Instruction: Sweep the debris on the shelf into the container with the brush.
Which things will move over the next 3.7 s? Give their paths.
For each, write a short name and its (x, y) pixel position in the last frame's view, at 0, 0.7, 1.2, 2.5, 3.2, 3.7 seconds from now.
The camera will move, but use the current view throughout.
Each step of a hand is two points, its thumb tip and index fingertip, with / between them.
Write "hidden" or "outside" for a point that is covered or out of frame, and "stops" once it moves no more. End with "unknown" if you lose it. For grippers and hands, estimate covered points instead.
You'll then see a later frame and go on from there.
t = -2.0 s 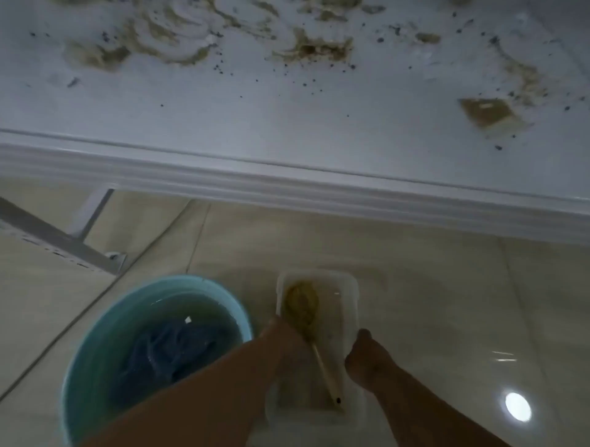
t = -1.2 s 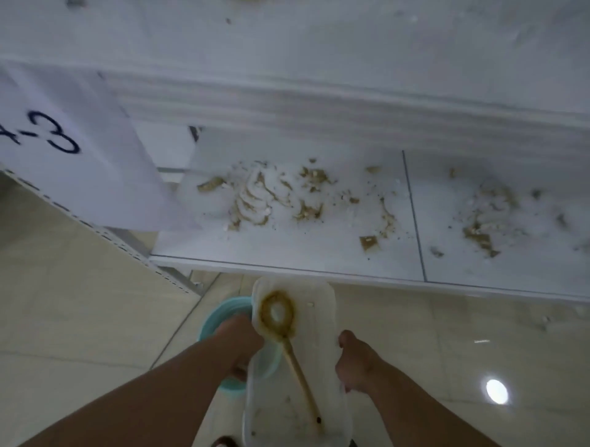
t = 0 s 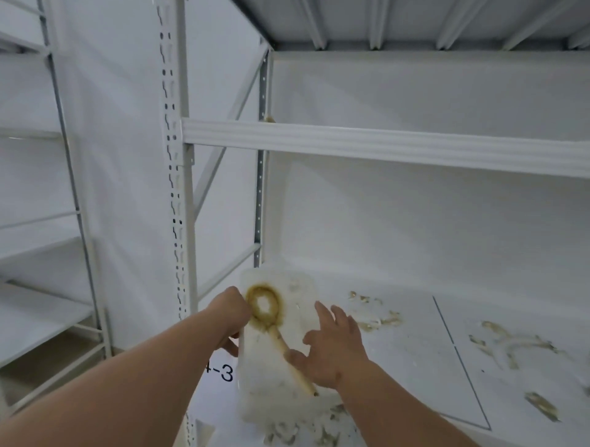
clear plastic container: (279, 346) (256, 315) (249, 303) (254, 271) hidden hidden
wooden-handled yellow brush: (277, 334) (258, 313) (259, 282) (239, 175) (246, 99) (265, 102)
brown dirt and flaky debris: hidden hidden hidden (327, 111) (262, 113) (289, 117)
left hand: (237, 318)/(247, 314) (233, 297)/(238, 294) (227, 290)/(229, 288) (196, 122)/(207, 109) (206, 85)/(214, 82) (230, 81)/(235, 81)
right hand: (286, 350)/(303, 339) (270, 338)/(279, 332) (272, 297)/(277, 299) (270, 175)/(261, 172) (271, 91)/(265, 94) (288, 89)/(284, 92)

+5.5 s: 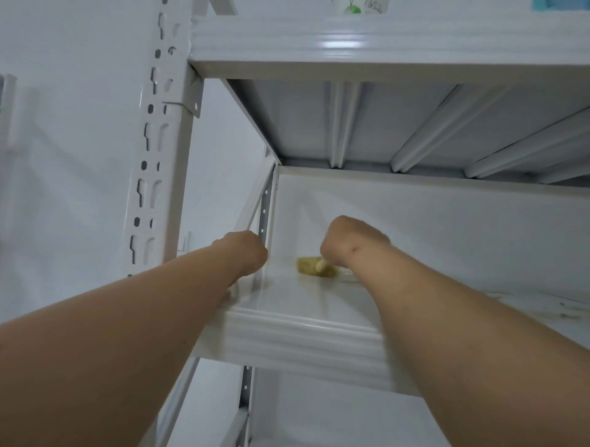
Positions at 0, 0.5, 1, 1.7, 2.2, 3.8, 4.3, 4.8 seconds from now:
wooden-handled yellow brush: (320, 265) (286, 260) (301, 263) (321, 265) (351, 263) hidden (374, 268) (368, 270)
brown dirt and flaky debris: (348, 277) (339, 275) (343, 278) (352, 283) (387, 288) hidden (421, 289) (436, 296)
right hand: (332, 252)/(334, 251) (301, 254)/(314, 256) (316, 252)/(317, 255) (336, 242)/(331, 246) (368, 239)/(364, 246) unknown

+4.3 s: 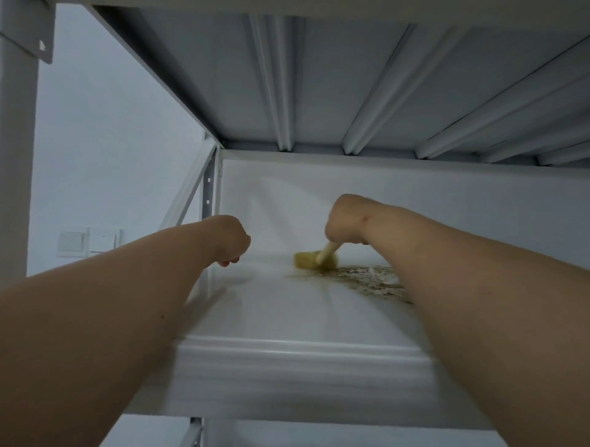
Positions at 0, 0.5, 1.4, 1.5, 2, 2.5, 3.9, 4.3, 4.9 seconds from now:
wooden-handled yellow brush: (323, 257) (315, 261) (374, 255) (318, 251) (349, 252) (390, 249) outside outside outside
brown dirt and flaky debris: (371, 279) (385, 287) (434, 305) (434, 305) (434, 305) (434, 305) (467, 288) (436, 282) (410, 275)
left hand: (240, 240)/(237, 259) (280, 232)/(275, 243) (251, 227)/(251, 232) (248, 239)/(251, 241) (257, 250)/(264, 258) (288, 247)/(290, 260) (334, 259)/(340, 277) unknown
right hand: (338, 235)/(346, 237) (337, 241)/(340, 248) (388, 224)/(388, 234) (348, 228)/(346, 233) (384, 227)/(386, 236) (423, 231)/(422, 240) outside outside outside

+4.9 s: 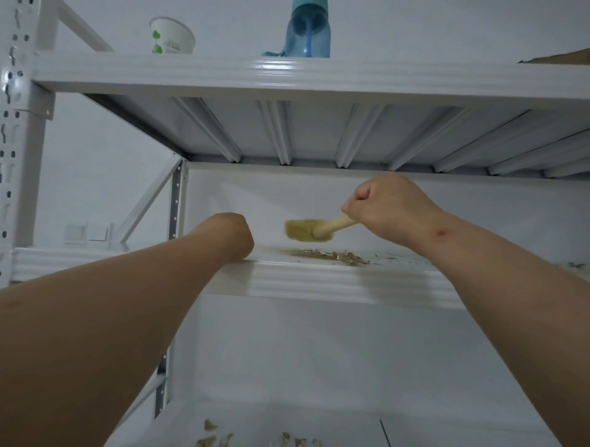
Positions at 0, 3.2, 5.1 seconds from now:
wooden-handled yellow brush: (323, 229) (258, 237) (291, 238)
brown dirt and flaky debris: (336, 257) (336, 257) (350, 259)
right hand: (350, 205)/(347, 217) (271, 232)/(275, 234) (303, 219)/(311, 222)

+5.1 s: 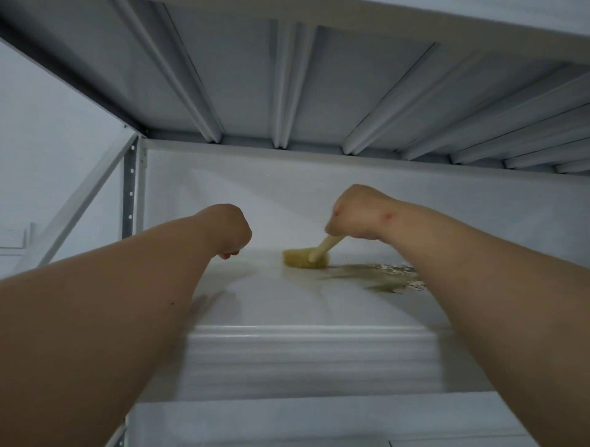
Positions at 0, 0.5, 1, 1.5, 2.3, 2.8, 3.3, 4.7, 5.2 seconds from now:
wooden-handled yellow brush: (316, 254) (315, 259) (307, 261) (343, 262) (439, 288) (541, 298) (469, 282) (349, 244) (293, 243)
brown dirt and flaky debris: (387, 277) (389, 279) (409, 282) (409, 282) (450, 290) (495, 289) (465, 280) (396, 276) (396, 276)
left hand: (238, 234)/(241, 242) (257, 245)/(252, 262) (250, 246)/(247, 264) (251, 257)/(255, 269) (270, 259)/(270, 276) (344, 259)/(344, 274) (308, 247)/(307, 261) unknown
right hand: (334, 227)/(346, 232) (333, 229)/(340, 236) (332, 219)/(339, 227) (372, 228)/(372, 241) (473, 250)/(471, 264) (582, 252)/(575, 271) (499, 242)/(510, 258) (359, 219)/(370, 220) (321, 214)/(322, 221)

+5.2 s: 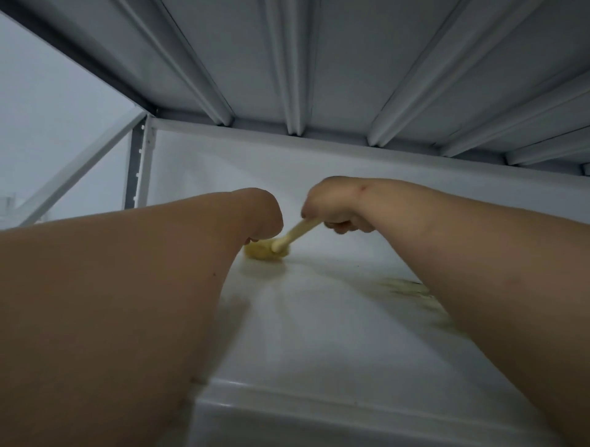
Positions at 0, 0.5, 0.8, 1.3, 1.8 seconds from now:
wooden-handled yellow brush: (280, 243) (310, 251) (396, 259) (398, 269) (401, 281)
brown dirt and flaky debris: (417, 297) (417, 297) (442, 301) (443, 299) (445, 297)
left hand: (260, 223)/(257, 240) (243, 223)/(240, 241) (260, 228)/(252, 239) unknown
right hand: (318, 211)/(318, 219) (334, 249)/(341, 262) (382, 228)/(382, 233) unknown

